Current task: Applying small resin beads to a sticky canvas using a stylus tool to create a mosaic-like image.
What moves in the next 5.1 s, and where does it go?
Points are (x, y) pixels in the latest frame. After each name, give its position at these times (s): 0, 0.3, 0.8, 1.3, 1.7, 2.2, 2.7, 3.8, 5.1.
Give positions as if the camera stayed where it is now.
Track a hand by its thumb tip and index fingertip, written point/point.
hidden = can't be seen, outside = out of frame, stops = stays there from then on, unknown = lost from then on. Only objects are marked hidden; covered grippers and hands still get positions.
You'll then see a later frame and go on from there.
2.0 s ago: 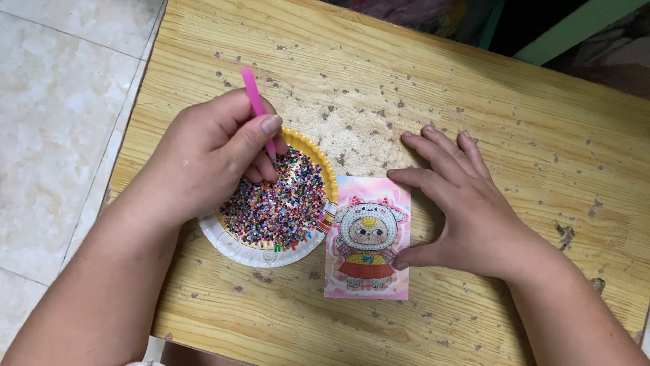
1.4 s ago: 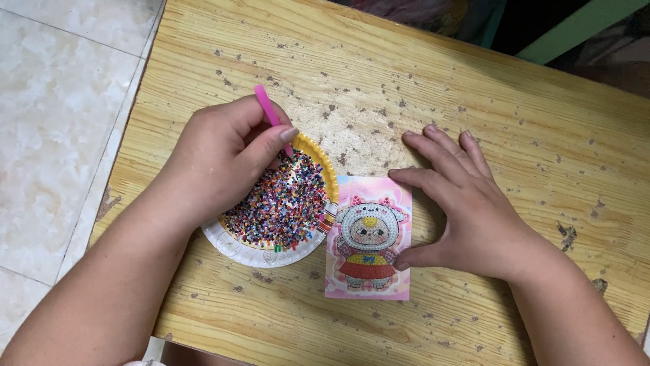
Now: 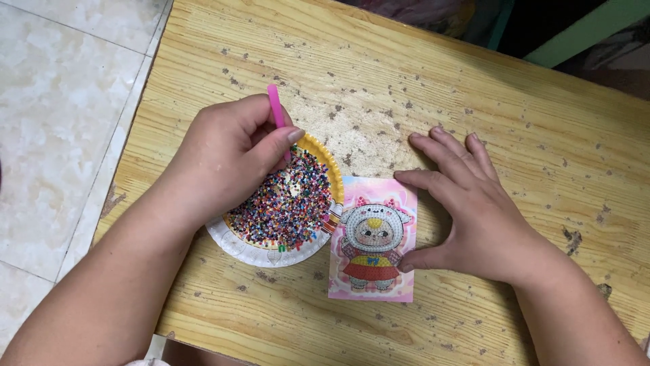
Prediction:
pink stylus pen: (280, 122) (286, 127) (287, 130) (331, 163) (375, 192) (378, 195) (380, 196) (262, 123) (274, 143)
left hand: (294, 132)/(288, 144) (302, 138)/(295, 149) (303, 140)/(298, 148) (351, 186)/(352, 171) (384, 205)/(386, 198) (385, 206)/(389, 196) (388, 208)/(390, 197) (280, 119)/(281, 143) (294, 144)/(289, 177)

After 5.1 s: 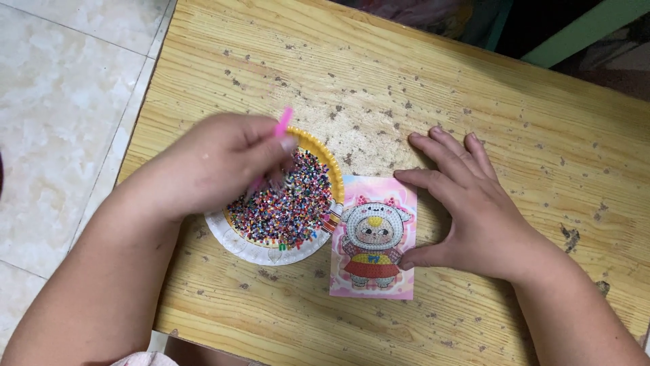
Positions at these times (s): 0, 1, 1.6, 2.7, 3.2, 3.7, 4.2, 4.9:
pink stylus pen: (275, 142) (257, 122) (245, 112) (244, 116) (279, 152) (255, 114) (292, 124) (287, 212)
left hand: (295, 143)/(290, 175) (281, 136)/(280, 138) (267, 110)/(241, 154) (264, 106)/(254, 145) (298, 160)/(289, 190) (280, 109)/(250, 155) (314, 128)/(299, 153) (303, 205)/(319, 225)

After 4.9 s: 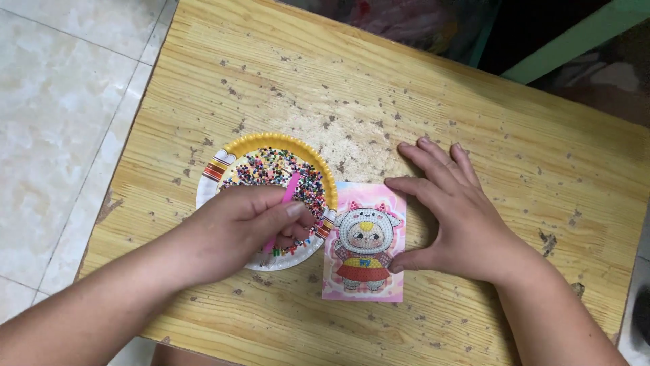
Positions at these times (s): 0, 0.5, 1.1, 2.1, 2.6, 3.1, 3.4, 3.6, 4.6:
pink stylus pen: (281, 213) (242, 173) (272, 208) (244, 184) (238, 182) (269, 195) (272, 197) (272, 196) (386, 195)
left hand: (298, 207)/(313, 226) (253, 167)/(278, 178) (287, 201)/(312, 210) (258, 176)/(282, 190) (257, 177)/(265, 202) (286, 204)/(283, 202) (289, 204)/(285, 202) (289, 204)/(285, 204) (390, 209)/(389, 204)

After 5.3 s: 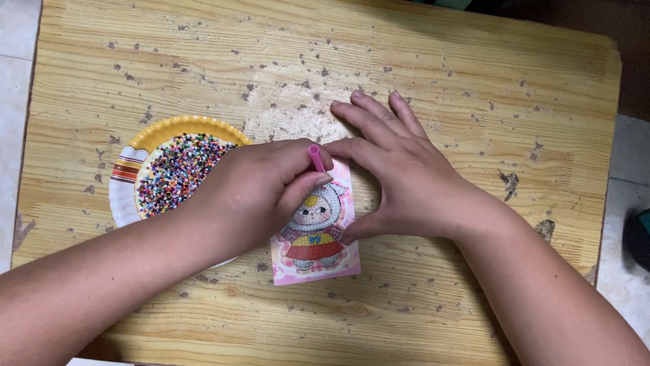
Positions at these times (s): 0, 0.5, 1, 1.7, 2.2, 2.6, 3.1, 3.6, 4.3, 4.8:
pink stylus pen: (319, 166) (295, 146) (210, 199) (168, 160) (200, 185) (157, 161) (166, 173) (146, 164) (183, 182) (148, 159)
left hand: (325, 179)/(321, 176) (309, 165)/(308, 158) (221, 194)/(240, 211) (184, 165)/(192, 187) (217, 192)/(215, 213) (172, 158)/(202, 171) (186, 166)/(192, 200) (163, 152)/(190, 180) (200, 179)/(213, 208) (164, 150)/(183, 180)

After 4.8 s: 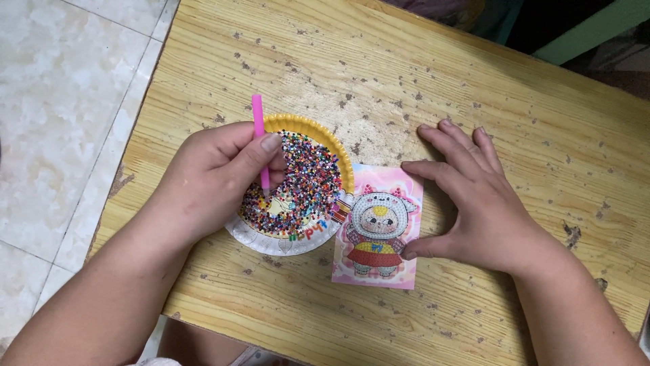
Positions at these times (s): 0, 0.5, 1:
left hand: (277, 139)/(283, 169) (266, 132)/(273, 166) (271, 148)/(268, 172)

